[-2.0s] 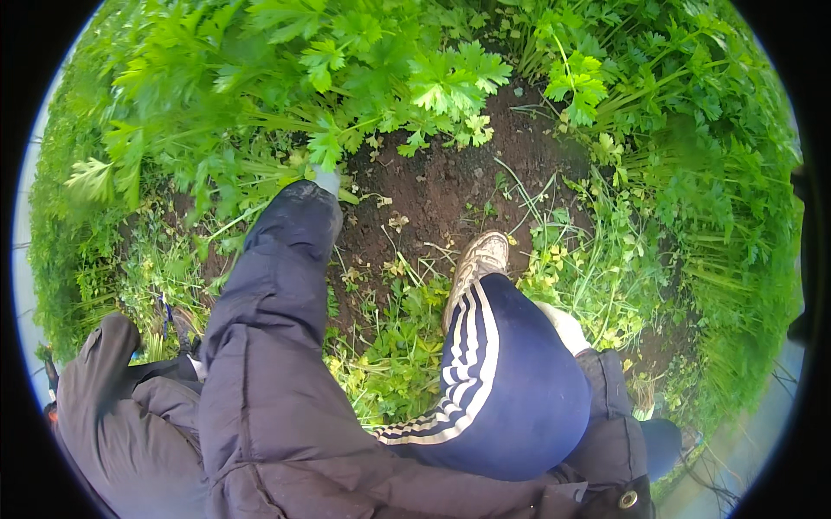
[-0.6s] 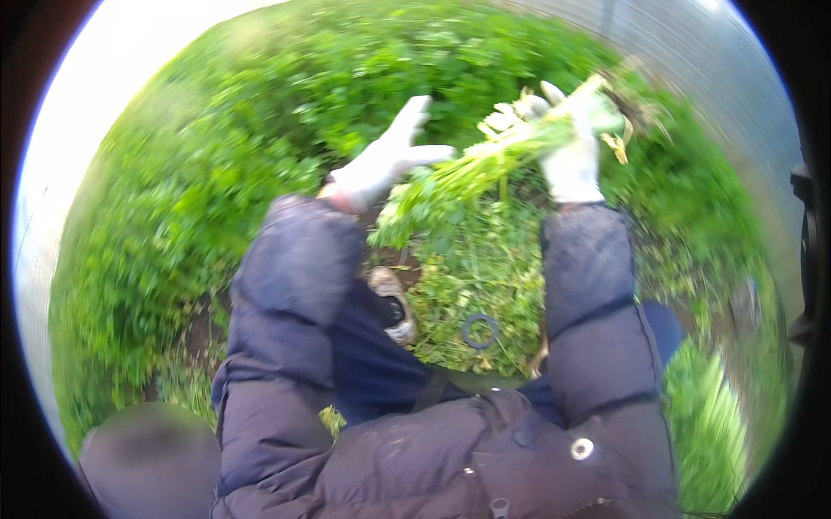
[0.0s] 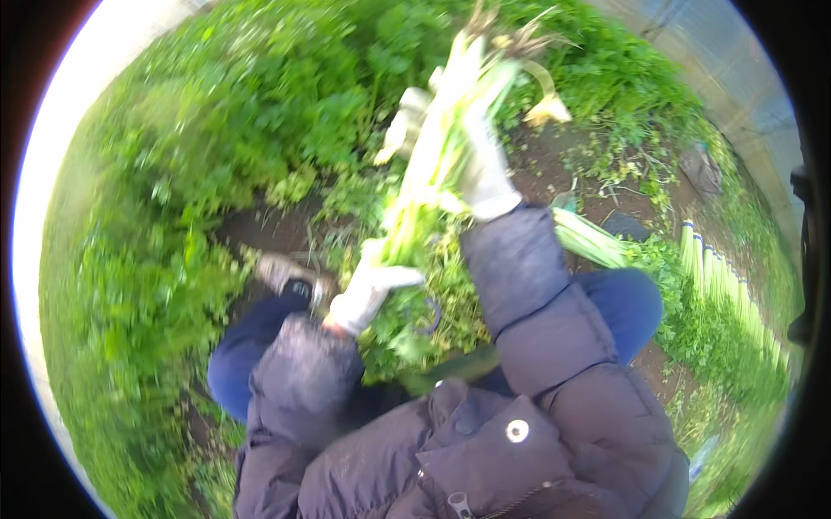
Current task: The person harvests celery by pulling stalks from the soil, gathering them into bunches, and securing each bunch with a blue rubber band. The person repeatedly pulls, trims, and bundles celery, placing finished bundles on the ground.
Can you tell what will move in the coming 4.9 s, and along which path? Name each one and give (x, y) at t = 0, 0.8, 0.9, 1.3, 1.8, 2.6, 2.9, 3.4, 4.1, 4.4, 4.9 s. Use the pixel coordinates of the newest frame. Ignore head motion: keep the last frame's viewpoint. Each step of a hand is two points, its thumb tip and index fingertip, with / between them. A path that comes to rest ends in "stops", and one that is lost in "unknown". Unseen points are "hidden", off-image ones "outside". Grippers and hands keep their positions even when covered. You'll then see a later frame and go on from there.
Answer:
celery bunch with roots: (435, 162) (376, 225) (362, 249) (407, 271) (396, 229) (390, 292) (375, 272) (353, 260) (338, 280) (336, 291) (331, 284)
left hand: (411, 279)/(414, 254) (444, 133)/(423, 131) (453, 115)/(434, 111) (472, 154)/(465, 146) (355, 280)/(358, 258) (379, 323)/(373, 320) (369, 297)/(357, 291) (301, 284)/(302, 273) (278, 293)/(298, 248) (273, 307)/(287, 266) (264, 302)/(283, 258)
right hand: (477, 114)/(434, 95) (474, 108)/(463, 107) (475, 110)/(456, 119) (498, 138)/(493, 153) (402, 203)/(391, 208) (483, 158)/(474, 160) (383, 264)/(378, 234) (474, 156)/(471, 154) (378, 211)/(370, 210) (485, 176)/(479, 175) (427, 215)/(437, 218)

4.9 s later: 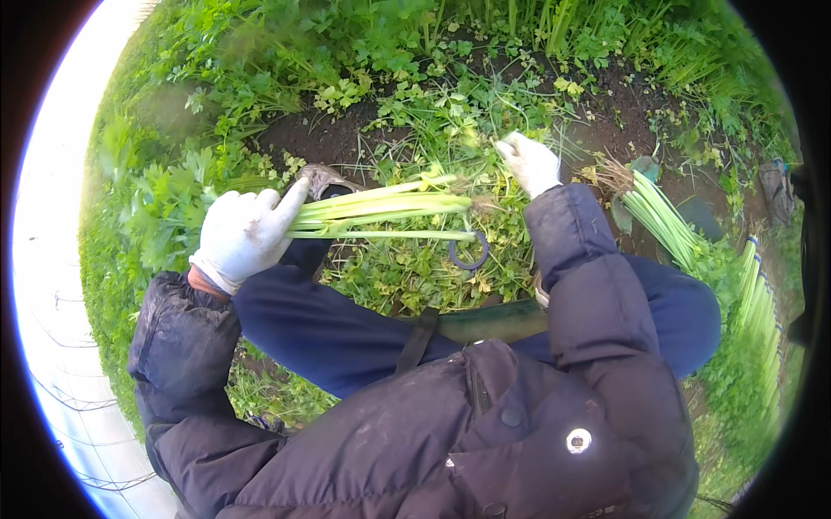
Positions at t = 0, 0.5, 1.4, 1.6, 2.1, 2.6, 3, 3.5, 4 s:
celery bunch with roots: (364, 211) (376, 130) (494, 154) (477, 150) (446, 184) (476, 176) (466, 184) (471, 174) (492, 184)
left hand: (283, 227)/(308, 178) (312, 139)/(307, 128) (484, 206)/(487, 203) (473, 153)/(484, 145) (441, 125)/(479, 148) (397, 204)/(398, 165) (440, 179)/(447, 166) (451, 218)/(435, 212) (378, 162)/(348, 113)
right hand: (491, 143)/(503, 149) (497, 162)/(507, 163) (509, 88)/(487, 84) (476, 84)/(453, 77) (448, 100)/(410, 81) (556, 43)/(526, 45) (513, 76)/(487, 78) (497, 77)/(479, 81) (475, 107)/(465, 102)

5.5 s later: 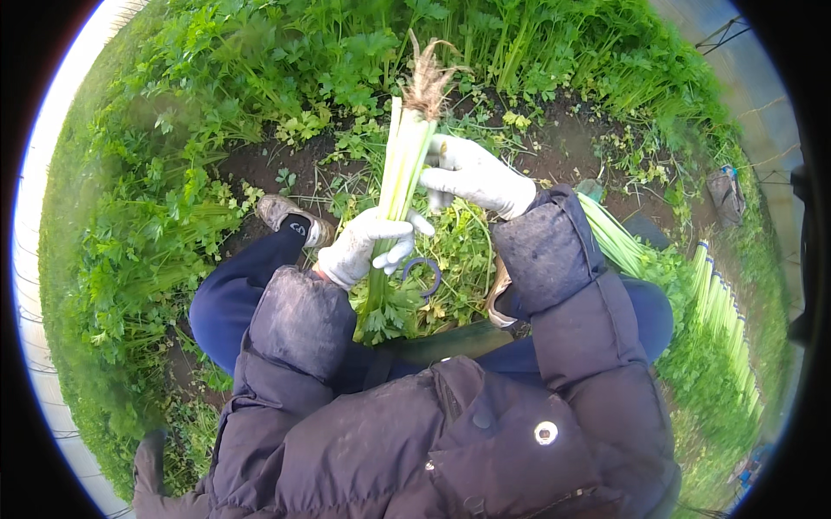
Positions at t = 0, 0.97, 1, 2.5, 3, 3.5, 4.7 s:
celery bunch with roots: (396, 201) (398, 199) (398, 198) (394, 239) (389, 251) (353, 237) (610, 244)
left hand: (408, 224)/(427, 231) (415, 209)/(422, 210) (417, 211)/(422, 212) (391, 192)/(426, 168) (393, 201)/(421, 192) (325, 163)/(354, 173) (552, 200)/(557, 199)
right hand: (425, 187)/(399, 153) (404, 162)/(397, 147) (399, 162)/(387, 155) (389, 217)/(366, 243) (383, 225)/(358, 251) (345, 250)/(342, 264) (590, 258)/(608, 219)

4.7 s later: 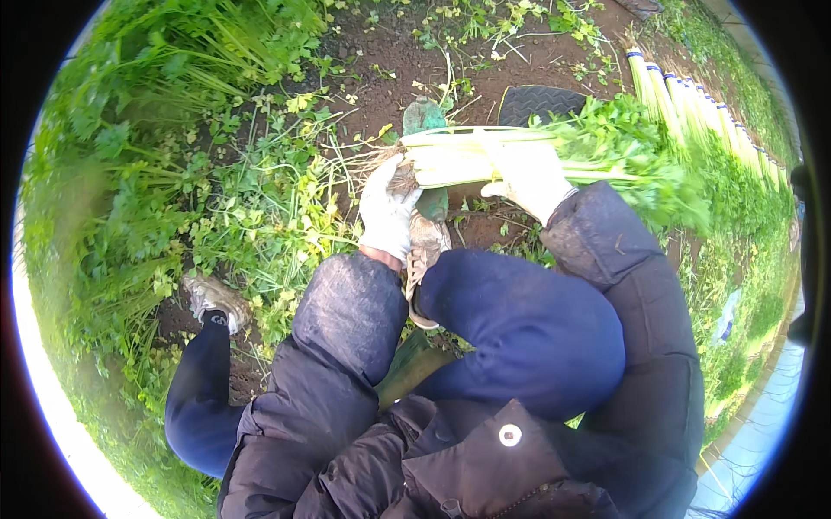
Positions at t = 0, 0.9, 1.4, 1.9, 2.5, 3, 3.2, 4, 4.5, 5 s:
large bundle of celery stalks: (558, 149) (506, 156) (502, 147) (517, 154) (510, 153) (506, 155) (508, 159) (503, 165) (505, 160) (515, 156)
left hand: (386, 167)/(396, 156) (449, 140)/(447, 134) (461, 167)/(434, 118) (443, 179)/(424, 150) (438, 180)/(425, 151) (436, 180)/(426, 149) (435, 185)/(430, 137) (320, 166)/(308, 145) (450, 180)/(446, 130) (453, 183)/(446, 123)
right hand: (486, 192)/(475, 131) (532, 136)/(555, 56) (453, 161)/(456, 137) (447, 187)/(444, 150) (449, 150)/(447, 141) (424, 219)/(415, 173) (469, 188)/(456, 128) (467, 177)/(462, 143) (475, 184)/(462, 130) (481, 178)/(489, 159)

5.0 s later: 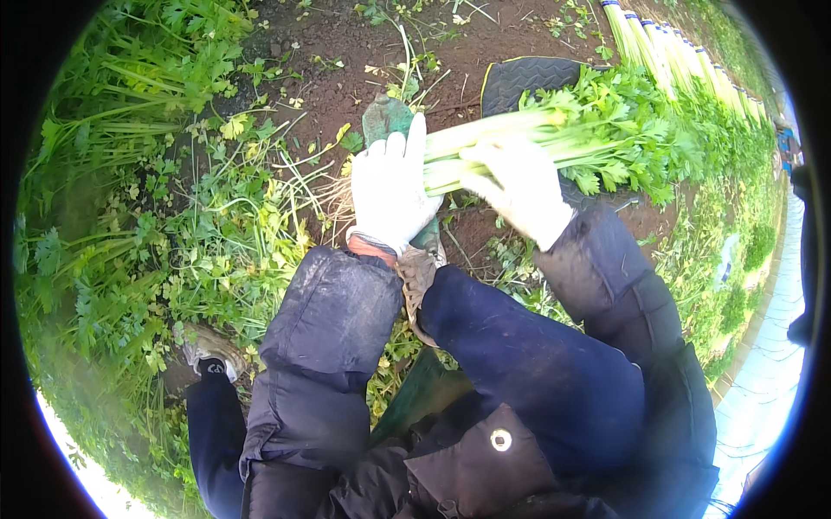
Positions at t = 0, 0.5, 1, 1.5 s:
right hand: (472, 180)/(477, 156) (498, 151)/(481, 112) (475, 154)/(463, 122) (478, 144)/(461, 124)

